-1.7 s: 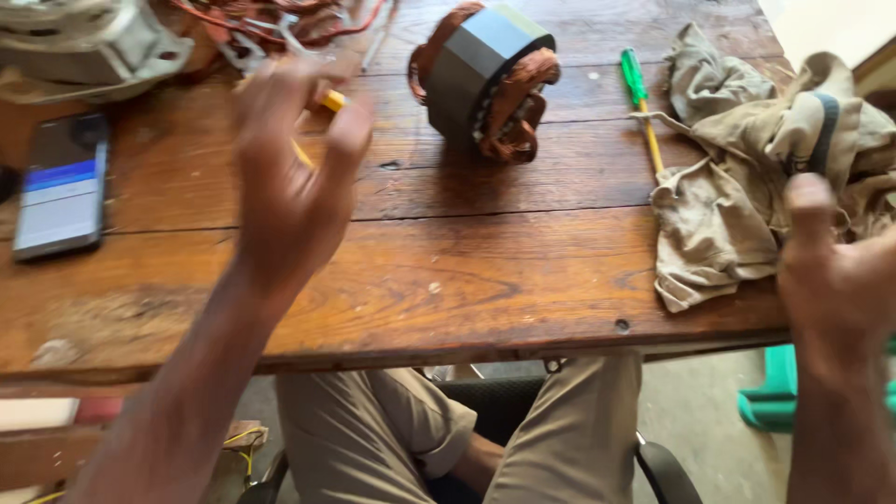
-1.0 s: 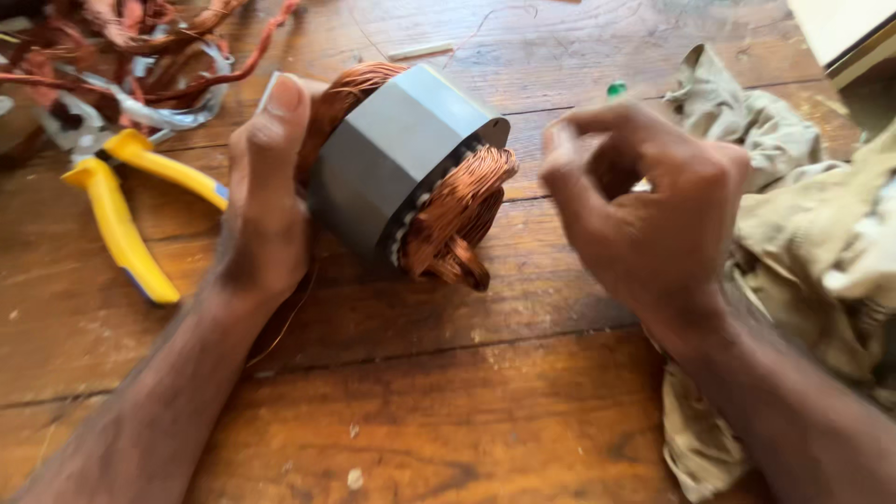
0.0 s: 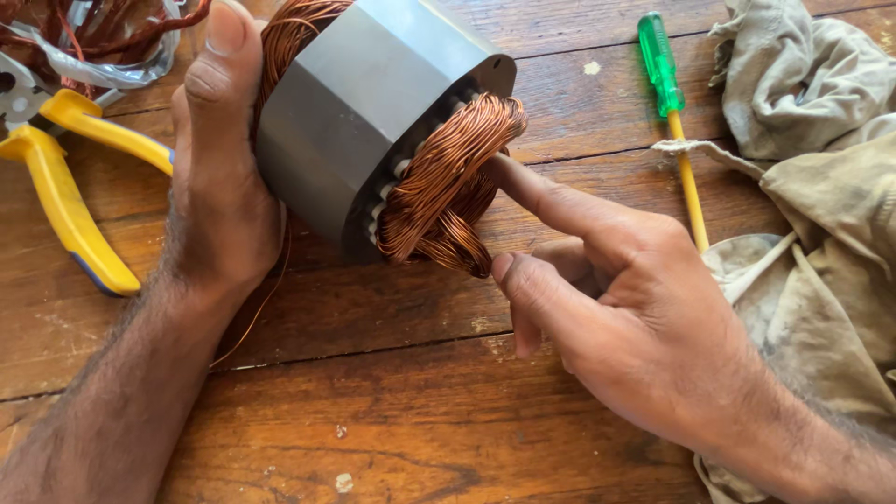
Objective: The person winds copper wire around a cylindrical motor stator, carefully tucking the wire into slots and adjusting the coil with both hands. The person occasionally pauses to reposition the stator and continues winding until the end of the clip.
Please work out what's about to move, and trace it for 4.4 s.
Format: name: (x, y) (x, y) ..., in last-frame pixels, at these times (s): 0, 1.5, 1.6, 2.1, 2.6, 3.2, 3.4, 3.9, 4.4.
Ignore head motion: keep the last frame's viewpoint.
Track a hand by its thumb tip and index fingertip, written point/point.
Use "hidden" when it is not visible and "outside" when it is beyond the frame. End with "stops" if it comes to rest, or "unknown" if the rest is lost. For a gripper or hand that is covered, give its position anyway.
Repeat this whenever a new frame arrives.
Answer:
left hand: (208, 29)/(324, 96) (200, 63)/(329, 75) (208, 51)/(327, 67) (202, 49)/(304, 28) (218, 40)/(327, 19) (221, 47)/(327, 49) (204, 60)/(315, 51) (218, 61)/(300, 50) (188, 26)/(358, 12)
right hand: (516, 269)/(504, 156) (508, 241)/(496, 165) (506, 236)/(494, 165) (507, 224)/(481, 169) (502, 224)/(462, 183) (512, 231)/(462, 182) (501, 226)/(451, 170) (487, 263)/(480, 253) (471, 245)/(433, 208)

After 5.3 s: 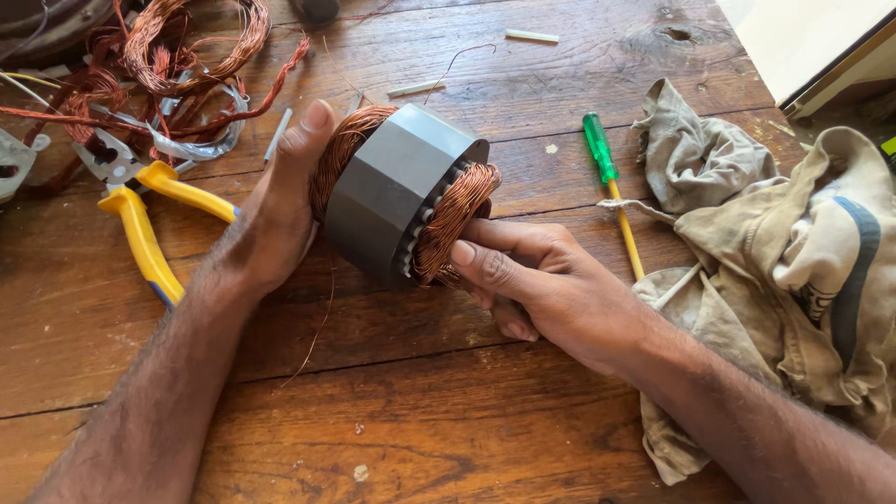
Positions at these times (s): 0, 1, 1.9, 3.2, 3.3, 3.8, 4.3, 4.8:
grey motor stator with copper windings: (403, 193) (406, 193) (447, 173) (402, 203) (406, 201) (405, 199) (394, 210) (398, 199)
left hand: (314, 103)/(388, 134) (319, 125)/(328, 145) (354, 120)/(363, 113) (303, 131)/(366, 154) (287, 126)/(364, 140) (285, 145)/(362, 151) (292, 154)/(323, 171) (295, 140)/(348, 129)
right hand: (466, 250)/(451, 281) (465, 257)/(444, 266) (516, 227)/(521, 242) (516, 240)/(495, 210) (512, 246)/(496, 208) (495, 285)/(485, 204) (486, 276)/(468, 232) (476, 272)/(459, 224)

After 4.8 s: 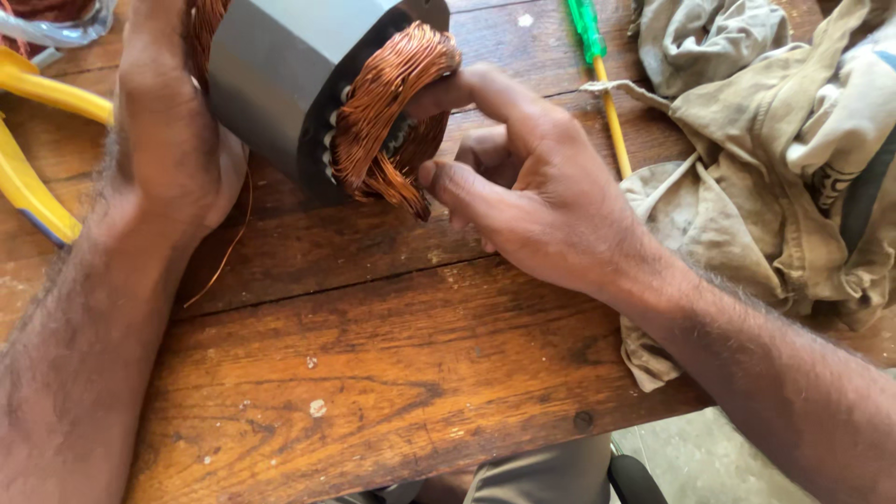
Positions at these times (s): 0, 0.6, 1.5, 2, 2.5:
grey motor stator with copper windings: (325, 76) (305, 91) (294, 108) (315, 90) (325, 94)
left hand: outside (187, 9)/(250, 3) (184, 16)/(225, 1) (134, 5)/outside (140, 12)/outside
right hand: (431, 169)/(407, 108) (429, 175)/(383, 117) (422, 142)/(390, 146) (419, 210)/(410, 192) (393, 204)/(405, 169)

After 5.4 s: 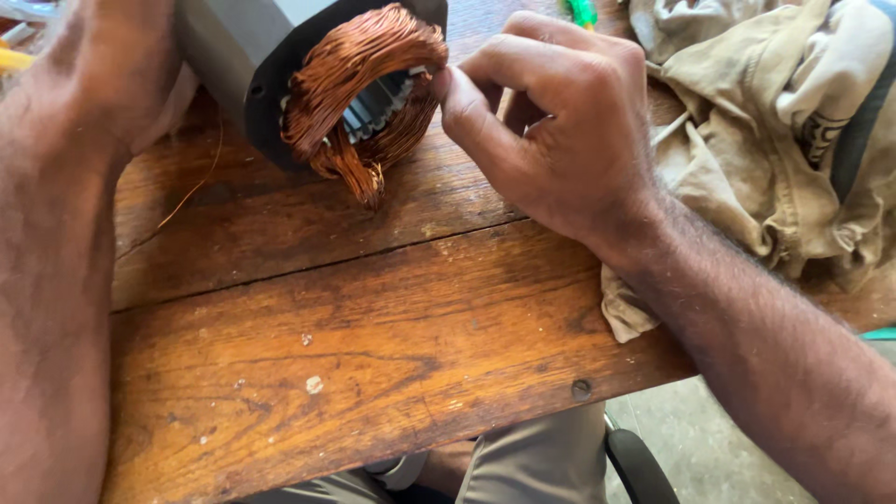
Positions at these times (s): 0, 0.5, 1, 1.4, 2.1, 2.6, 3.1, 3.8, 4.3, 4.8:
grey motor stator with copper windings: (305, 62) (309, 62) (317, 53) (332, 46) (319, 41) (326, 45) (324, 51) (312, 73) (291, 94) (290, 76)
right hand: (463, 78)/(465, 93) (468, 67)/(447, 89) (459, 88)/(434, 71) (446, 102)/(431, 79) (440, 104)/(423, 67) (448, 95)/(425, 71) (428, 117)/(414, 100) (415, 146)/(392, 99) (407, 141)/(370, 84) (401, 131)/(381, 118)

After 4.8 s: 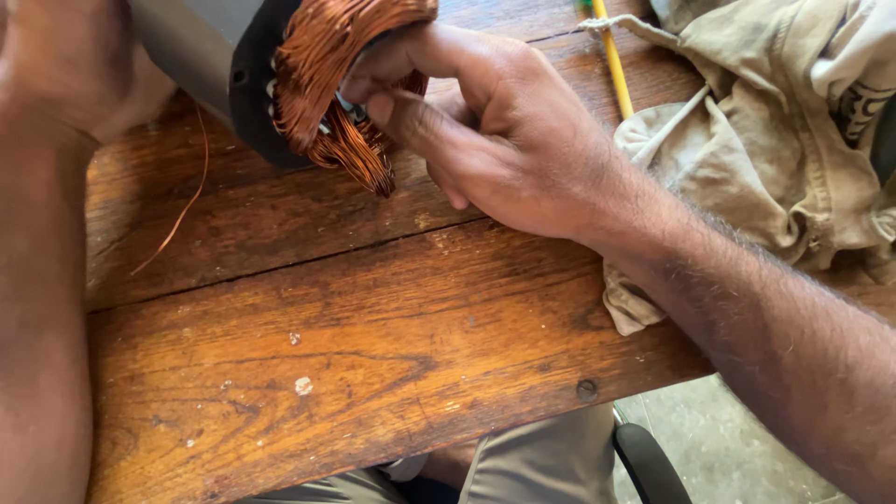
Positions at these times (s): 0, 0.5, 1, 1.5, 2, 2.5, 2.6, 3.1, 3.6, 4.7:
grey motor stator with copper windings: (272, 53) (286, 49) (289, 36) (287, 3) outside outside outside outside outside (312, 21)
left hand: (166, 37)/(156, 6) (169, 10)/outside outside outside outside/(191, 0) outside outside outside outside outside
right hand: (387, 108)/(365, 95) (393, 146)/(403, 160) (365, 113)/(337, 125) (350, 152)/(360, 148) (371, 176)/(410, 174) (377, 206)/(379, 169) (374, 190)/(365, 161) (429, 156)/(364, 154) (411, 143)/(409, 142) (461, 81)/(444, 28)

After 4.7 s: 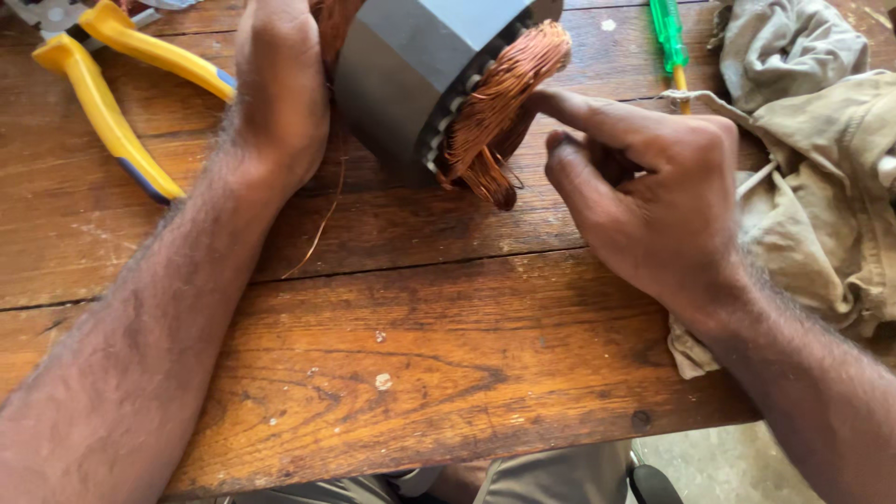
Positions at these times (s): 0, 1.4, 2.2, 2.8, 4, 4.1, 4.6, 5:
left hand: outside/(355, 5) outside/(351, 22) outside/(345, 23) outside/(341, 32) outside/(338, 15) outside/(338, 15) stops
right hand: (564, 139)/(556, 94) (556, 129)/(537, 91) (546, 150)/(518, 141) (558, 125)/(536, 97) (560, 121)/(539, 94) (558, 119)/(535, 95) (556, 120)/(533, 96) (552, 125)/(530, 100)

